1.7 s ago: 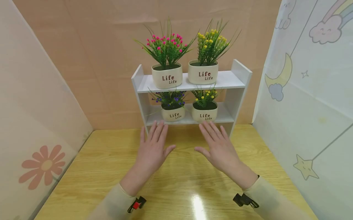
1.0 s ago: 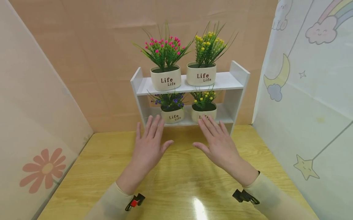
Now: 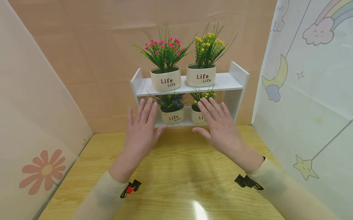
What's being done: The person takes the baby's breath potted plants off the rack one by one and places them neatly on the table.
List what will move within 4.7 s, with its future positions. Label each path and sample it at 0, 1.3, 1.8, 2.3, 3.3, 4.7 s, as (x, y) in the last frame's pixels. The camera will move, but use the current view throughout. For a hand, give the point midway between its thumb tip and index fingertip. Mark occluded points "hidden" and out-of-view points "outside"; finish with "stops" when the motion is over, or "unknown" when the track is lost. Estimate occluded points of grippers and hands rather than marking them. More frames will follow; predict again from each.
left hand: (163, 115) (159, 96) (158, 97) stops
right hand: (199, 117) (211, 80) (215, 71) (213, 66) (208, 64) (207, 66)

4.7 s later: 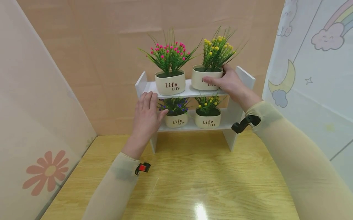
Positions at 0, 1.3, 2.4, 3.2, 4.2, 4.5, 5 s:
yellow baby's breath in cream pot: (208, 70) (216, 70) (223, 83) (223, 94) (221, 110) (220, 117) (219, 127)
right hand: (212, 70) (220, 72) (226, 85) (227, 97) (224, 112) (224, 119) (224, 129)

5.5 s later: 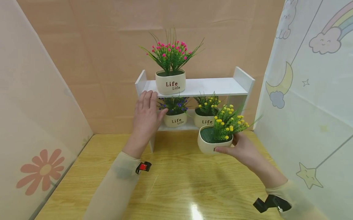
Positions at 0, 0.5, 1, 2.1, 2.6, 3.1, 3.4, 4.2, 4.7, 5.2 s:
yellow baby's breath in cream pot: (217, 134) (217, 143) (217, 151) (217, 161) (217, 162) stops
right hand: (221, 137) (221, 146) (221, 156) (220, 163) (220, 166) (220, 166) (220, 167) (222, 167) (227, 165) (232, 160)

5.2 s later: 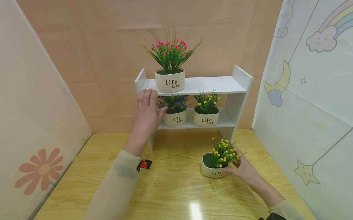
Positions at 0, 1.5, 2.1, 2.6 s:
right hand: (232, 158) (234, 125) (219, 98) (204, 81)

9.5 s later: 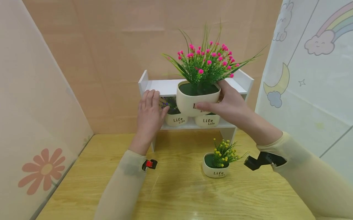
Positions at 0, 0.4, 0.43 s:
pink baby's breath in cream pot: (200, 86) (204, 92) (205, 93)

